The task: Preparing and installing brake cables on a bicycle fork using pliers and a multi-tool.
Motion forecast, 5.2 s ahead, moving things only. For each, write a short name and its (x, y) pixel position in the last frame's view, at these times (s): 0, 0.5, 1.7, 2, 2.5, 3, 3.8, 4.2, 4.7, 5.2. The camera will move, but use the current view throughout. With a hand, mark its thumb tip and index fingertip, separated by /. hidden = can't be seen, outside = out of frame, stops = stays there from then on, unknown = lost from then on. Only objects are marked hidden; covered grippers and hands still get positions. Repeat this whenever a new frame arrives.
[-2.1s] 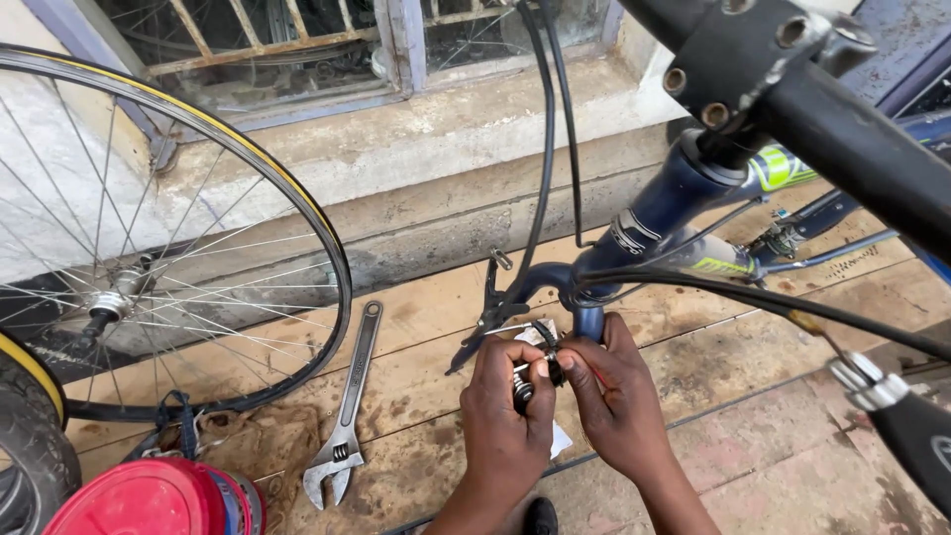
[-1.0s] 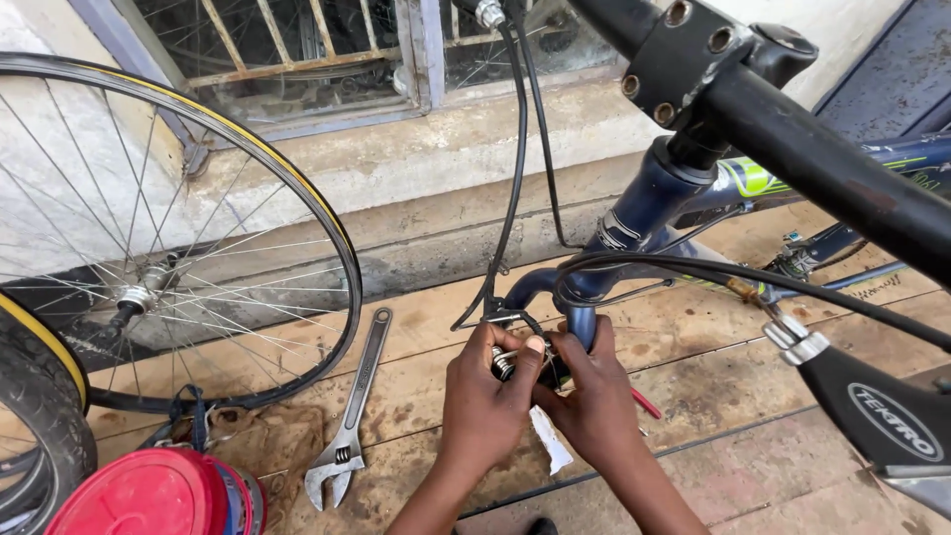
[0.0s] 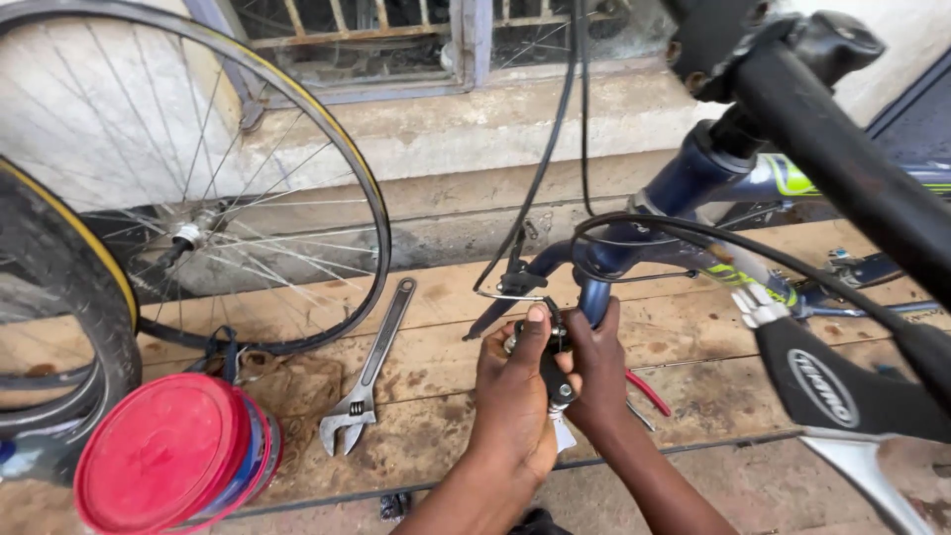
black folding multi-tool: (550, 372) (530, 353) (507, 333) (508, 319) (502, 328) (497, 328) (519, 375) (487, 342) (503, 349) (507, 330)
blue bicycle frame with fork and handlebar: (646, 215) (633, 187) (642, 199) (648, 196) (638, 192) stops
black brake cable with metal guide tube: (547, 156) (547, 156) (547, 156) (530, 126) (546, 131) stops
left hand: (539, 310)/(529, 333) (581, 408)/(530, 299) (503, 329)/(500, 327) (483, 264)/(474, 320) (476, 296)/(483, 302) (520, 326)/(490, 335) (512, 331)/(535, 345) (512, 345)/(498, 315) (513, 350)/(509, 333) (522, 342)/(530, 341)
right hand: (553, 347)/(563, 330) (565, 333)/(563, 313) (547, 341)/(562, 318) (535, 341)/(559, 317) (530, 342)/(558, 322) (533, 330)/(559, 318) (529, 334)/(561, 317) (532, 337)/(560, 318) (526, 337)/(560, 316) (535, 337)/(564, 317)

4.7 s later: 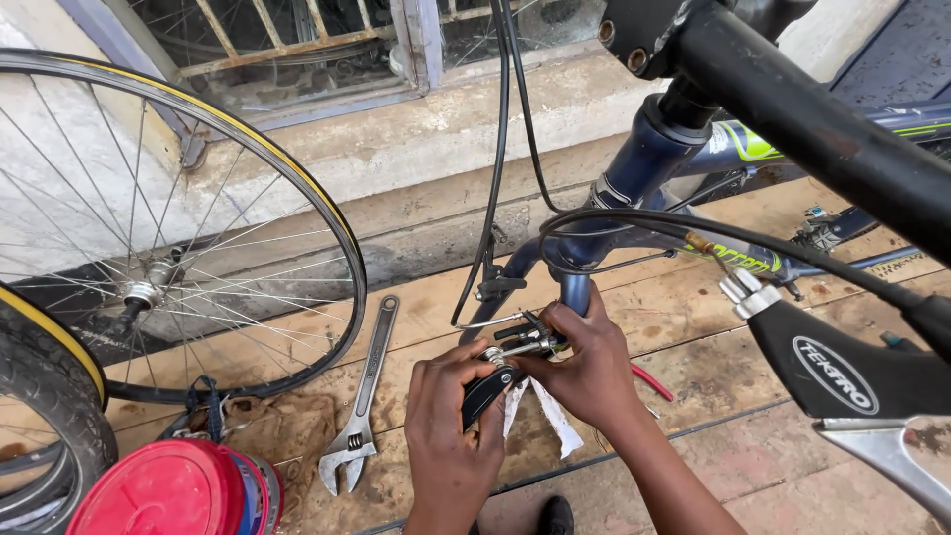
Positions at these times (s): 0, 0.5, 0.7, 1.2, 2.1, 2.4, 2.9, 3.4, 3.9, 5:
black folding multi-tool: (486, 389) (488, 366) (496, 358) (496, 360) (506, 359) (515, 360) (487, 380) (503, 365) (517, 376) (494, 377)
left hand: (496, 389)/(490, 371) (505, 378)/(514, 373) (504, 374)/(521, 368) (493, 378)/(516, 369) (533, 380)/(551, 380) (508, 370)/(529, 346) (516, 361)/(504, 353) (508, 371)/(518, 357) (522, 377)/(523, 363) (511, 344)/(512, 336)
right hand: (511, 359)/(544, 334) (521, 358)/(548, 335) (525, 359)/(547, 337) (522, 360)/(547, 337) (546, 349)/(547, 338) (537, 355)/(547, 341) (521, 357)/(542, 338) stops

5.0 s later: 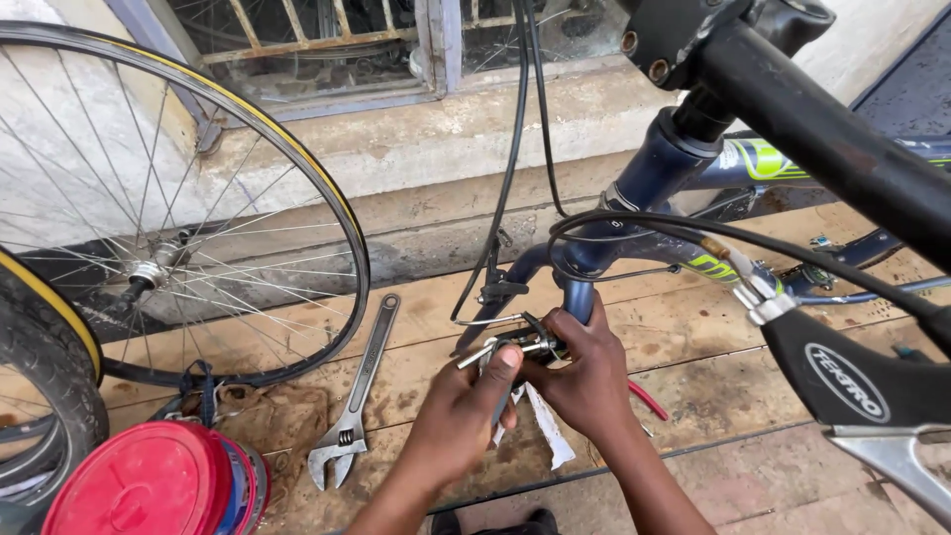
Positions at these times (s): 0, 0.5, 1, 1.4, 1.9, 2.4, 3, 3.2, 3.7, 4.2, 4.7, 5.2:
black folding multi-tool: (495, 379) (503, 389) (481, 385) (495, 379) (491, 397) (425, 411) (416, 404) stops
blue bicycle frame with fork and handlebar: (617, 208) (622, 208) (623, 209) (618, 204) (612, 204) (614, 203) (619, 210) (617, 200) (611, 162) (576, 171) (566, 171) (575, 156)
black brake cable with metal guide tube: (510, 166) (510, 166) (510, 166) (510, 166) (510, 166) (510, 166) (512, 168) (508, 155) (491, 172) (492, 158) (507, 121) (545, 98)
left hand: (514, 347)/(514, 340) (537, 409)/(463, 332) (469, 358)/(487, 375) (542, 393)/(484, 348) (520, 417)/(488, 424) (421, 427)/(411, 406) (564, 356)/(518, 305) (560, 344)/(542, 316) (571, 333)/(557, 324) (573, 321)/(555, 304) (569, 317)/(546, 289) (570, 293)/(551, 263)
right hand: (521, 356)/(549, 347) (519, 362)/(553, 348) (515, 362)/(549, 347) (517, 364)/(548, 345) (517, 363)/(549, 343) (509, 364)/(548, 343) (674, 362)/(695, 329) outside/(939, 252) (924, 72)/(910, 77) (885, 96)/(855, 123) (732, 204)/(710, 206) (603, 296)/(599, 289)

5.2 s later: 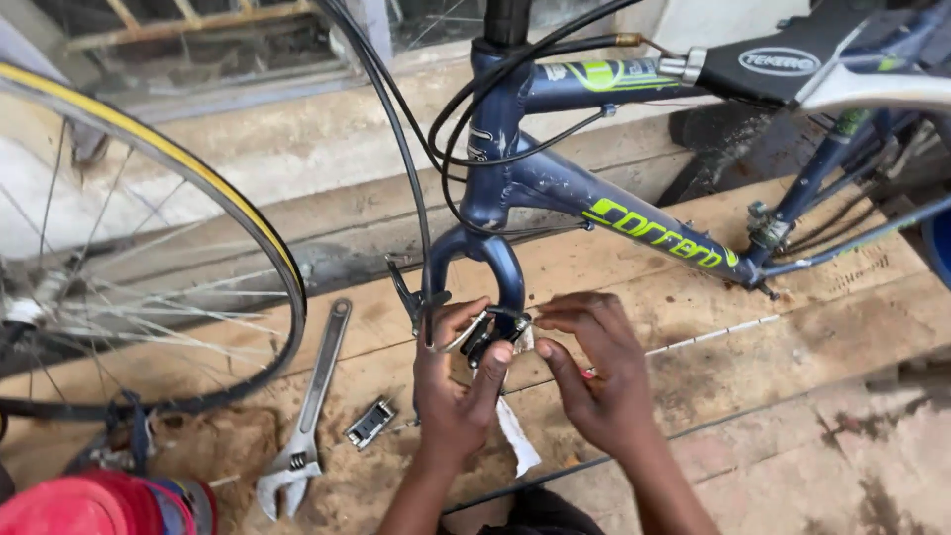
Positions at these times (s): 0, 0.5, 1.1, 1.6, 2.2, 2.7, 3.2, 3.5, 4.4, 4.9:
blue bicycle frame with fork and handlebar: (502, 178) (495, 182) (492, 180) (491, 182) (487, 188) (492, 185) (494, 185) (490, 183) (484, 173) (486, 166)
black brake cable with metal guide tube: (409, 163) (413, 173) (405, 164) (406, 171) (403, 176) (405, 177) (412, 187) (426, 187) (432, 159) (447, 147)
left hand: (502, 346)/(484, 303) (512, 305)/(521, 304) (499, 308)/(511, 312) (499, 313)/(513, 314) (493, 338)/(477, 308) (523, 342)/(503, 323) (525, 332)/(513, 330) (526, 326)/(522, 329) (385, 429)/(351, 399) (375, 437)/(358, 410)
right hand: (542, 344)/(539, 332) (540, 333)/(546, 354) (537, 331)/(534, 352) (532, 334)/(537, 354) (528, 344)/(525, 357) (531, 356)/(528, 360) (543, 374)/(543, 382) (552, 370)/(552, 391) (495, 319)/(500, 286) (499, 307)/(491, 274)

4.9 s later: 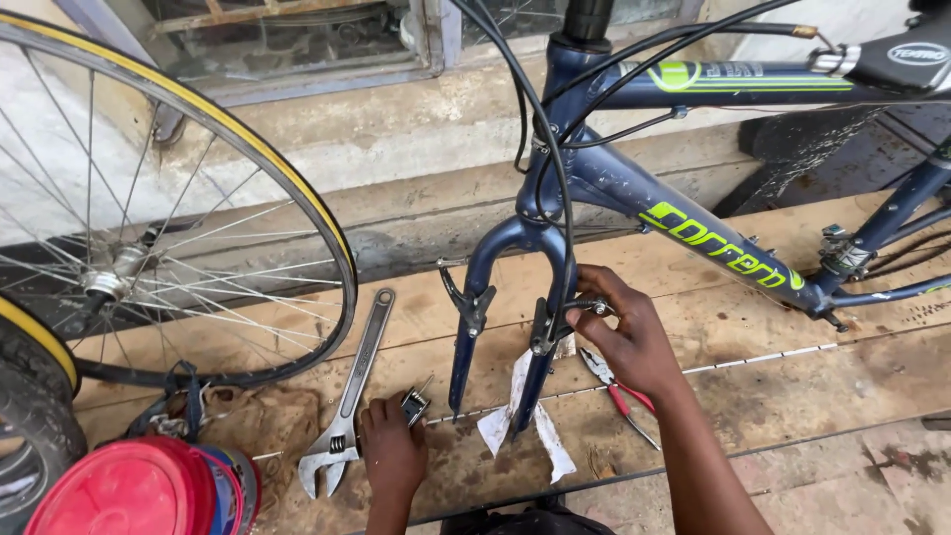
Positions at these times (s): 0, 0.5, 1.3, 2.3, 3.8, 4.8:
black folding multi-tool: (412, 407) (439, 412) (594, 402) (598, 386) (629, 369) (605, 337)
left hand: (418, 425)/(402, 396) (470, 421)/(440, 391) (568, 356)/(538, 292) (587, 298)/(604, 284) (593, 302)/(607, 289) (588, 330)/(603, 321)
right hand: (568, 312)/(560, 278) (630, 367)/(635, 366) (612, 353)/(597, 376) (599, 331)/(593, 330) (607, 384)/(626, 321) (532, 338)/(564, 336)

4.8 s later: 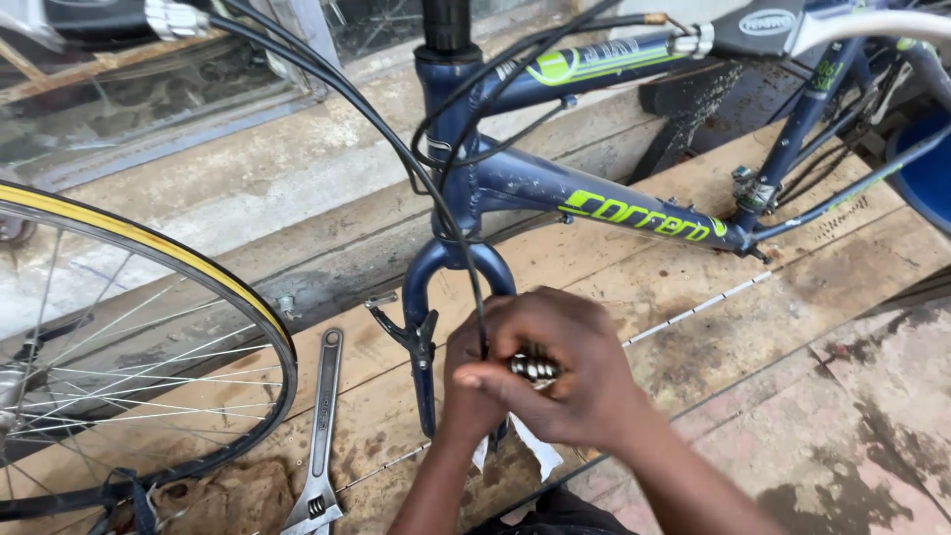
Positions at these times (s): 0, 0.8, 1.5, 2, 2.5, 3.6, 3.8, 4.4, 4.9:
black folding multi-tool: (535, 367) (521, 430) (572, 386) (524, 405) hidden (590, 353) stops
black brake cable with metal guide tube: (422, 175) (433, 176) (433, 174) (430, 171) (432, 159) (426, 165) (435, 171) (471, 204) (458, 214)
left hand: (527, 344)/(543, 325) (530, 326)/(547, 318) (528, 323)/(530, 300) (518, 324)/(523, 300) (522, 317)/(533, 300) (510, 314)/(513, 301) (520, 334)/(522, 321) (540, 464)/(545, 442) (455, 430)/(503, 451)
right hand: (460, 387)/(496, 370) (475, 423)/(493, 390) (507, 428)/(528, 383) (510, 402)/(517, 394) (522, 465)/(527, 482) (575, 306)/(569, 315) (589, 327)/(590, 319) (557, 405)/(547, 413) (568, 484)/(536, 453)

